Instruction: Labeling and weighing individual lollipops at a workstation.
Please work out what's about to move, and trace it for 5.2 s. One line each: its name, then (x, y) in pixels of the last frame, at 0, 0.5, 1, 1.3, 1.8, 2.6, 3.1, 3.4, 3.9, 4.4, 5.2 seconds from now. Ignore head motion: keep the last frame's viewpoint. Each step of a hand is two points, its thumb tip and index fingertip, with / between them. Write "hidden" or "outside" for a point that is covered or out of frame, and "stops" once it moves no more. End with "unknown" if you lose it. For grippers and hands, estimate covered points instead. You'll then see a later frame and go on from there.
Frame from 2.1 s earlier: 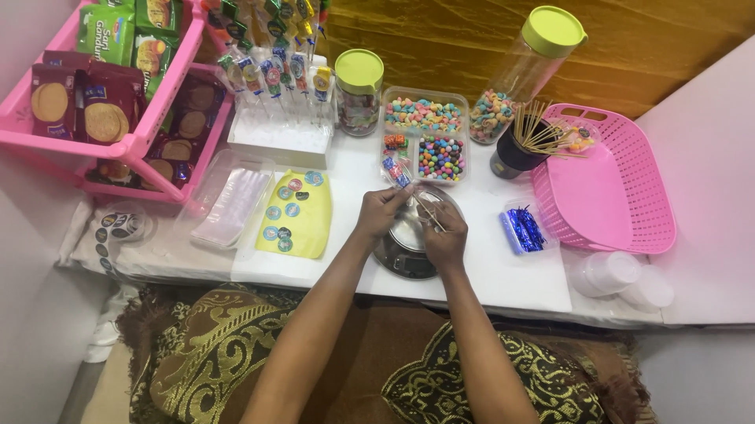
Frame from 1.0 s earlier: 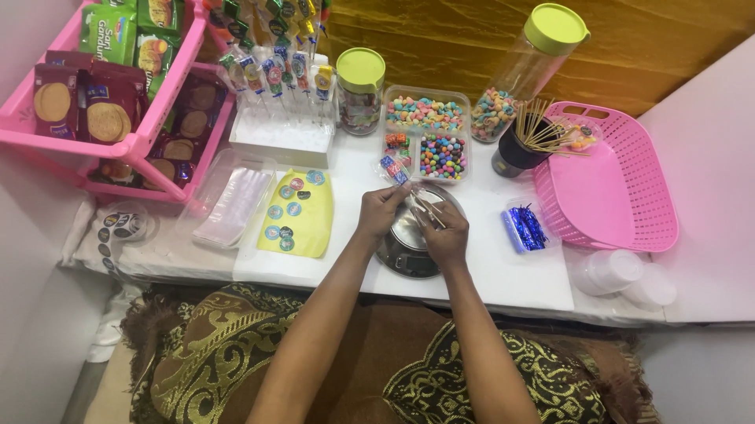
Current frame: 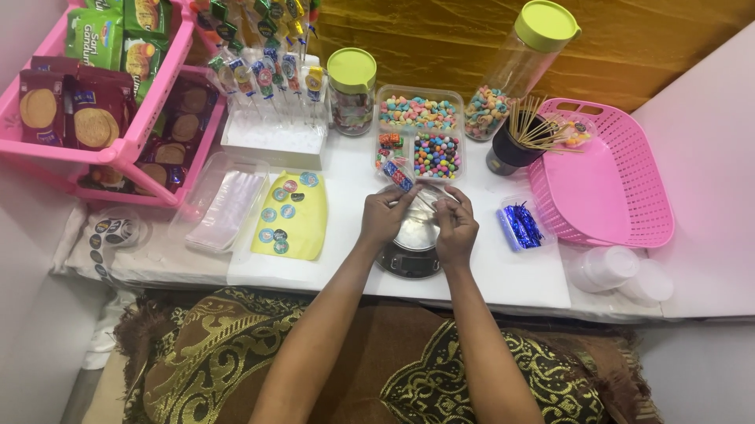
blue and red lollipop in clear wrapper: (403, 183) (395, 184) (390, 182) (387, 183) (398, 183) (408, 181) stops
blue metallic twist tie: hidden hidden hidden hidden hidden hidden hidden hidden hidden (538, 222) (545, 197)
left hand: (420, 190)/(418, 194) (412, 188)/(414, 190) (405, 186)/(408, 189) (404, 185)/(407, 190) (413, 190)/(413, 202) (421, 189)/(421, 197) stops
right hand: (439, 202)/(434, 205) (435, 203)/(431, 207) (423, 206)/(423, 209) (431, 205)/(427, 204) (428, 208)/(427, 193) (480, 203)/(479, 195) (532, 236)/(529, 231) (530, 236)/(531, 231) (535, 229)/(535, 226) (539, 227)/(537, 214) (546, 212)/(547, 209)

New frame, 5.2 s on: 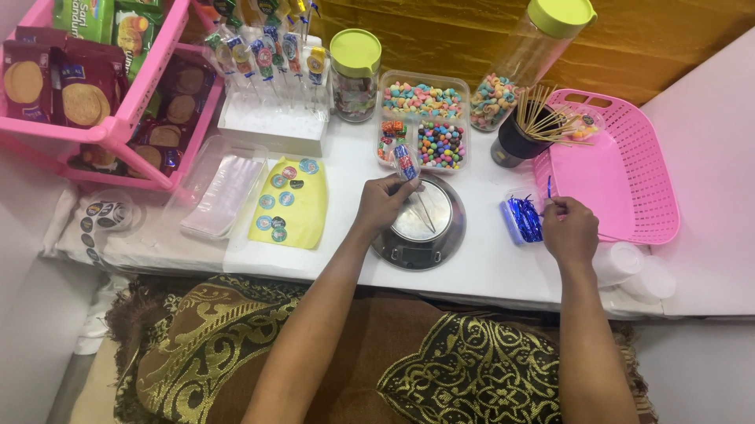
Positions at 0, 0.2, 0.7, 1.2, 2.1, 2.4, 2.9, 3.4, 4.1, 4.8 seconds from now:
blue and red lollipop in clear wrapper: (408, 172) (410, 172) (413, 173) (419, 181) (416, 178) (417, 179) (416, 179) (417, 179) (419, 175) (426, 175)
blue metallic twist tie: (550, 191) (542, 191) (504, 184) (424, 189) (418, 188) (420, 188) (418, 190) (416, 189) (415, 183) (417, 181)
right hand: (550, 206)/(551, 203) (546, 205)/(547, 202) (516, 194)/(506, 192) (432, 186)/(433, 191) (427, 188)/(435, 185) (430, 189)/(431, 188) (426, 189)/(432, 186) (418, 192)/(418, 189) stops

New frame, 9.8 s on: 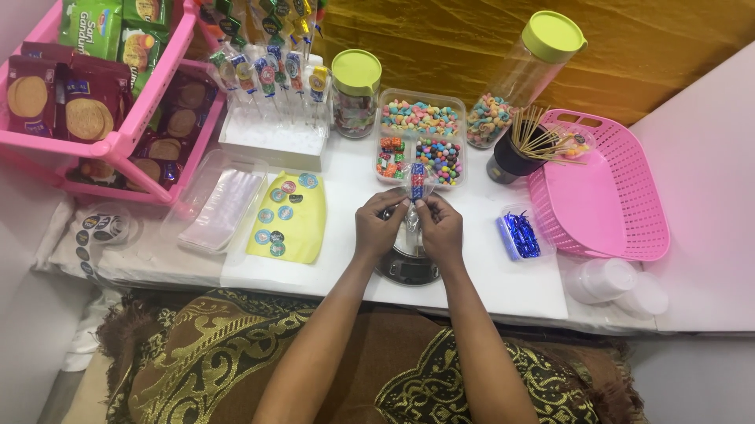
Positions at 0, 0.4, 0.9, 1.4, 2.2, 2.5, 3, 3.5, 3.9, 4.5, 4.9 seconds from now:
blue and red lollipop in clear wrapper: (416, 191) (414, 191) (406, 188) (407, 192) (410, 191) (412, 194) (410, 196) (410, 197) (402, 194) (381, 183) (374, 185)
left hand: (410, 202)/(407, 196) (413, 201)/(411, 199) (403, 198)/(403, 195) (402, 200)/(404, 196) (409, 201)/(406, 197) (413, 204)/(407, 202) (411, 205)/(407, 204) (417, 211)/(411, 207) (415, 201)/(410, 206) (391, 185)/(394, 197) (384, 186)/(388, 198)
right hand: (418, 203)/(413, 205) (416, 201)/(414, 202) (406, 201)/(414, 187) (404, 204)/(407, 199) (419, 202)/(413, 202) (420, 205)/(416, 203) (414, 216)/(409, 211) (419, 201)/(416, 199) (434, 207)/(426, 190) (431, 212)/(432, 213) (416, 214)/(426, 216)

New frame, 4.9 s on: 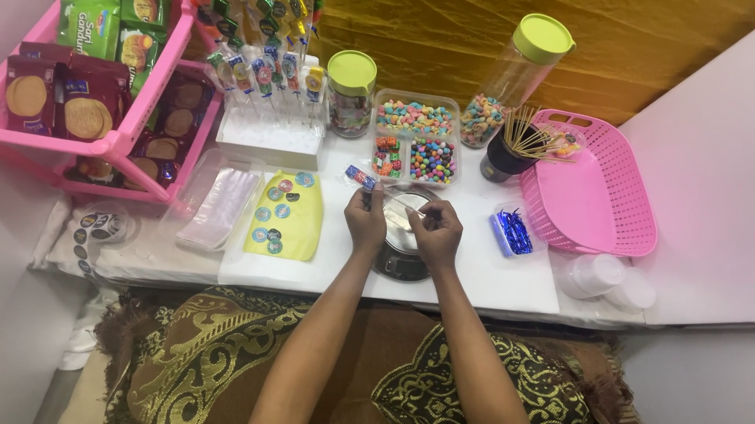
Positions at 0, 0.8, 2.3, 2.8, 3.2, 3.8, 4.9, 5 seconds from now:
blue and red lollipop in clear wrapper: (369, 183) (370, 185) (375, 185) (382, 188) (384, 187) (388, 188) (394, 196) (406, 204)
left hand: (379, 183)/(384, 195) (381, 186)/(385, 198) (385, 189)/(387, 210) (394, 190)/(394, 212) (397, 193)/(396, 212) (401, 195)/(398, 211) (396, 200)/(397, 213) (408, 209)/(404, 220)
right hand: (411, 211)/(420, 213) (410, 208)/(420, 214) (403, 210)/(404, 203) (400, 212)/(410, 204) (403, 211)/(405, 213) (399, 207)/(405, 205) (444, 206)/(439, 202) (435, 205)/(433, 197)

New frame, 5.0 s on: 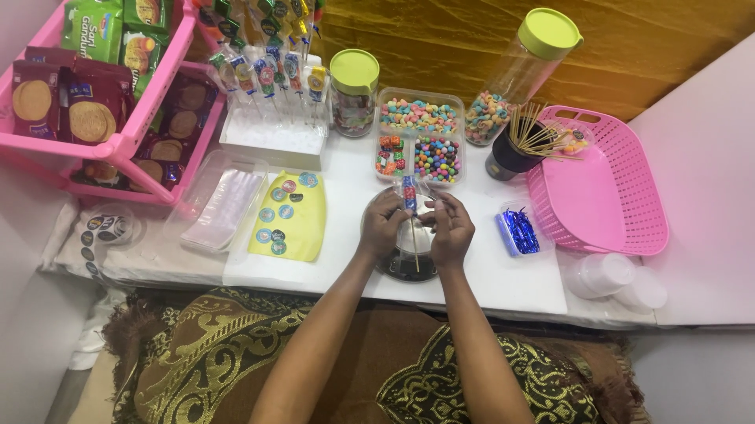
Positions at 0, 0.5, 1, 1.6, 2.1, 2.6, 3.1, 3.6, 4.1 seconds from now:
blue and red lollipop in clear wrapper: (410, 204) (423, 210) (421, 212) (418, 223) (419, 223) (413, 222) (415, 226) (410, 227) (409, 228)
left hand: (413, 209)/(408, 219) (418, 200)/(418, 207) (414, 200)/(415, 202) (412, 199)/(410, 199) (418, 201)/(414, 201) (413, 203)/(401, 190) (409, 209)/(410, 201) (409, 209)/(404, 197) (397, 208)/(396, 206)
right hand: (440, 204)/(438, 196) (435, 201)/(432, 200) (433, 202)/(430, 202) (430, 200)/(422, 203) (434, 201)/(423, 202) (424, 207)/(435, 189) (415, 214)/(414, 203) (430, 214)/(432, 199) (444, 211)/(443, 202)

